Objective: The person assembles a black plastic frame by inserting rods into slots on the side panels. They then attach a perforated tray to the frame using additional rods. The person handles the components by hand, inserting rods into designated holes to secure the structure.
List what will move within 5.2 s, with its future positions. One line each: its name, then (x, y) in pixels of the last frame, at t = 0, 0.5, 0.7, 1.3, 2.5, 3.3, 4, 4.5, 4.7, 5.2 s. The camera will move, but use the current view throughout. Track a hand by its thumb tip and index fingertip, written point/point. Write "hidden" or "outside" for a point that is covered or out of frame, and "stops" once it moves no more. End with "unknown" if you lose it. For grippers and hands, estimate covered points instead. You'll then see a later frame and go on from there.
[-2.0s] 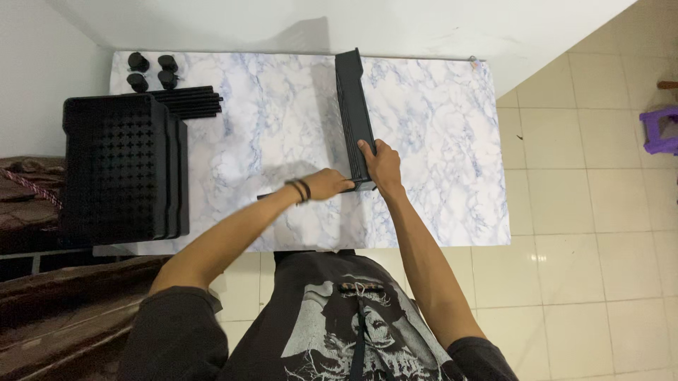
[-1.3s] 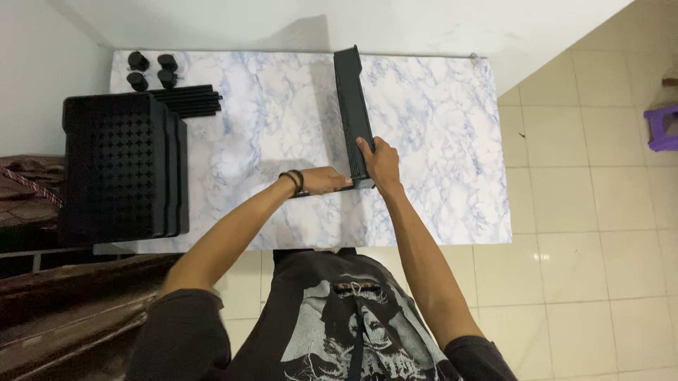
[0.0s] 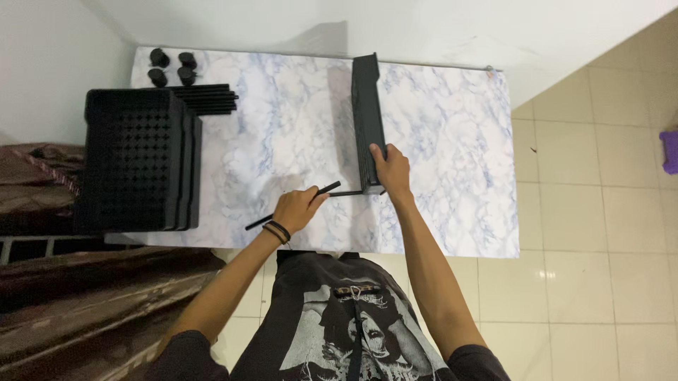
black rod: (293, 205) (290, 206) (272, 203) (235, 126) (186, 97) stops
black rod: (331, 195) (331, 195) (331, 195) (331, 195) (331, 195) (331, 195) (331, 195) (313, 199) (314, 200) (313, 205)
left hand: (326, 197)/(312, 203) (321, 194)/(311, 204) (310, 190)/(300, 199) (190, 148)/(184, 145) (246, 138)/(246, 137) (251, 143)/(250, 143) (268, 169)/(269, 171) (314, 203)/(314, 197) (323, 212)/(324, 199) (315, 209)/(322, 201)
right hand: (371, 145)/(384, 160) (332, 171)/(329, 174) (315, 171)/(315, 177) (309, 124)/(304, 125) (246, 99)/(247, 97) (242, 98)/(242, 95) (275, 124)/(278, 117) (342, 222)/(355, 215) (363, 215)/(385, 203) (370, 202)/(372, 204)

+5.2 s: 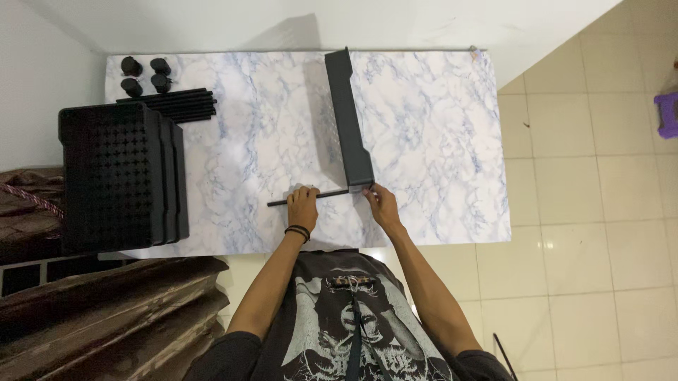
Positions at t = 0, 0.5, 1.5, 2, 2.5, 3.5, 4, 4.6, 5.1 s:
black perforated plastic tray: (349, 119) (345, 111) (361, 114) (364, 111) (361, 114) (361, 113) (360, 113) (357, 110) (353, 113)
black rod: (308, 197) (299, 191) (278, 152) (281, 148) (282, 154) (289, 160) (294, 159) (284, 160) (284, 165)
left hand: (311, 201)/(317, 192) (305, 191)/(308, 186) (343, 161)/(337, 147) (349, 158)/(340, 150) (359, 156)/(338, 163) (320, 161)/(323, 146) (327, 152)/(301, 161) (322, 164)/(303, 161) (324, 164)/(305, 168)
right hand: (365, 190)/(367, 192) (363, 159)/(364, 165) (374, 110)/(365, 114) (365, 114)/(375, 120) (362, 114)/(372, 123) (365, 111)/(374, 119) (361, 113)/(373, 120) (354, 111)/(366, 118) (353, 112)/(362, 118)

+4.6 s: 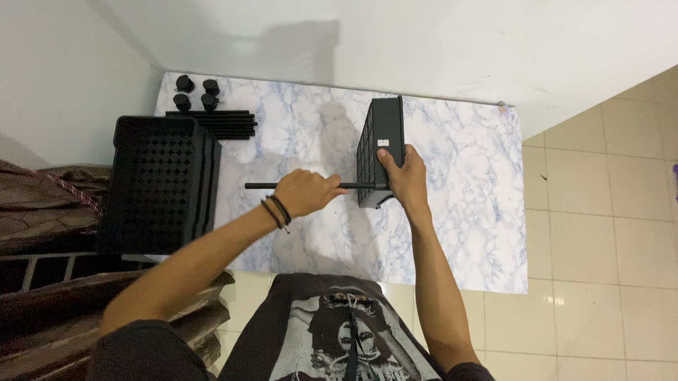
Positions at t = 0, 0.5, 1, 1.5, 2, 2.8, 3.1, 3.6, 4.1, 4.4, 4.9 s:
black perforated plastic tray: (381, 149) (378, 151) (380, 150) (382, 147) (378, 145) (384, 144) (387, 143) (384, 141) (385, 154) (380, 163) (380, 169)
black rod: (308, 186) (308, 190) (317, 186) (314, 180) (316, 182) (308, 187) (304, 197) (293, 180) (294, 187) (293, 193) (290, 193)
left hand: (343, 194)/(325, 189) (345, 194)/(326, 196) (346, 185)/(321, 189) (342, 185)/(328, 181) (346, 180)/(319, 183) (338, 173)/(312, 184) (321, 181)/(301, 199) (297, 173)/(300, 192) (296, 178)/(297, 197) (298, 184)/(299, 202) (291, 183)/(296, 199)
right hand: (380, 150)/(390, 158) (378, 151)/(386, 157) (380, 147)/(387, 151) (384, 143)/(390, 146) (380, 143)/(387, 147) (390, 142)/(394, 144) (394, 143)/(397, 144) (365, 170)/(384, 163) (351, 203)/(359, 202) (347, 211)/(352, 212) (349, 218)/(352, 218)

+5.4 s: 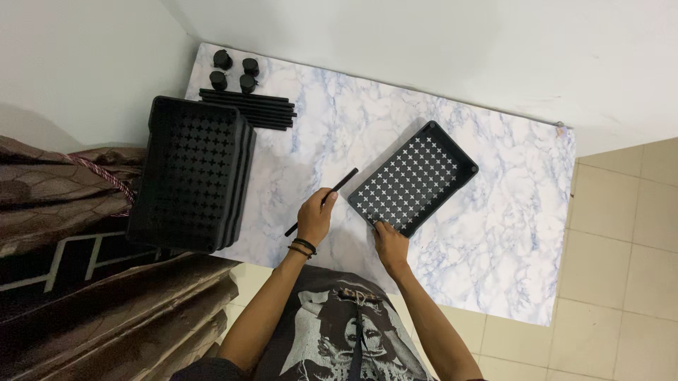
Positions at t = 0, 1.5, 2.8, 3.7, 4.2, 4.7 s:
black rod: (322, 202) (318, 127) (242, 99) (247, 102) (262, 108) (262, 108)
left hand: (335, 193)/(333, 197) (287, 168)/(285, 165) (309, 162)/(309, 163) (302, 158)/(306, 161) (304, 171)/(304, 171) (359, 211)/(353, 196)
right hand: (375, 231)/(378, 228) (378, 152)/(373, 147) (306, 116)/(308, 114) (306, 118)/(315, 113) (385, 184)/(392, 177) (400, 239)/(428, 234)

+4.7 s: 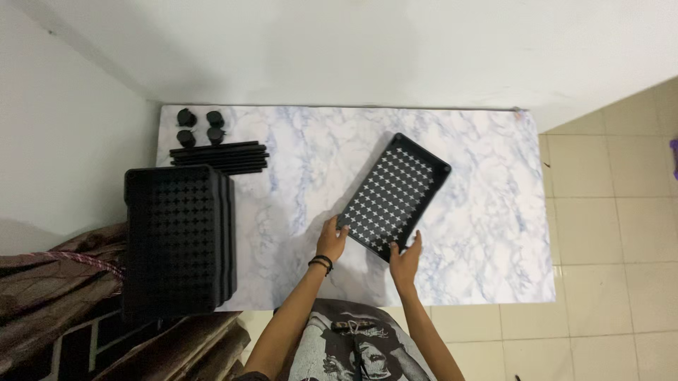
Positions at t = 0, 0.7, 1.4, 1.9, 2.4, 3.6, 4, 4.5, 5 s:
black perforated plastic tray: (393, 197) (379, 199) (366, 203) (367, 204) (381, 202) (399, 214) (394, 214) (394, 212) (391, 208)
left hand: (347, 226)/(338, 213) (346, 244)/(334, 229) (344, 251)/(328, 231) (339, 238)/(330, 226) (351, 237)/(339, 222) (330, 208)/(326, 198) (331, 215)/(327, 204) (335, 225)/(329, 212) (331, 228)/(326, 217)
right hand: (393, 244)/(419, 232) (406, 247)/(411, 228) (401, 244)/(403, 228) (397, 250)/(401, 236) (394, 244)/(415, 230) (472, 222)/(451, 221) (448, 214)/(444, 208) (444, 203)/(443, 198) (438, 195)/(438, 190)

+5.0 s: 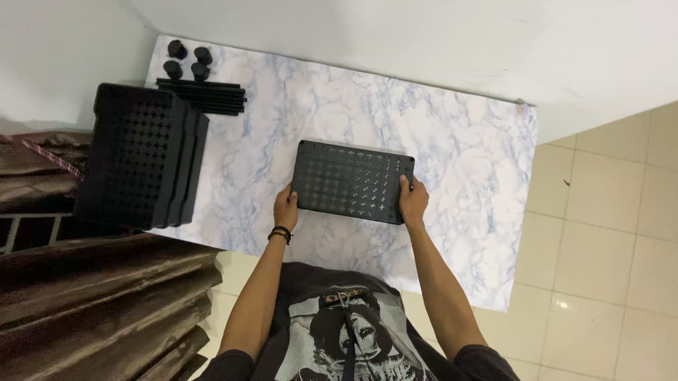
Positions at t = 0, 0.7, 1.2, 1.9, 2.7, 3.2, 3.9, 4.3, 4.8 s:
black rod: (202, 94) (202, 94) (202, 94) (202, 94) (200, 88) (201, 81) (305, 66) (337, 151) (339, 214)
left hand: (294, 192)/(292, 181) (305, 195)/(303, 186) (278, 174)/(267, 163) (288, 172)/(264, 150) (285, 173)/(263, 151) (287, 174)/(264, 152) (291, 181)/(264, 156) (295, 166)/(295, 160) (350, 178)/(360, 174)
right hand: (403, 177)/(408, 174) (410, 179)/(415, 185) (356, 159)/(376, 143) (275, 111)/(279, 101) (273, 104)/(276, 104) (278, 96)/(279, 99) (402, 105)/(405, 101) (431, 148)/(430, 141) (365, 177)/(366, 178)

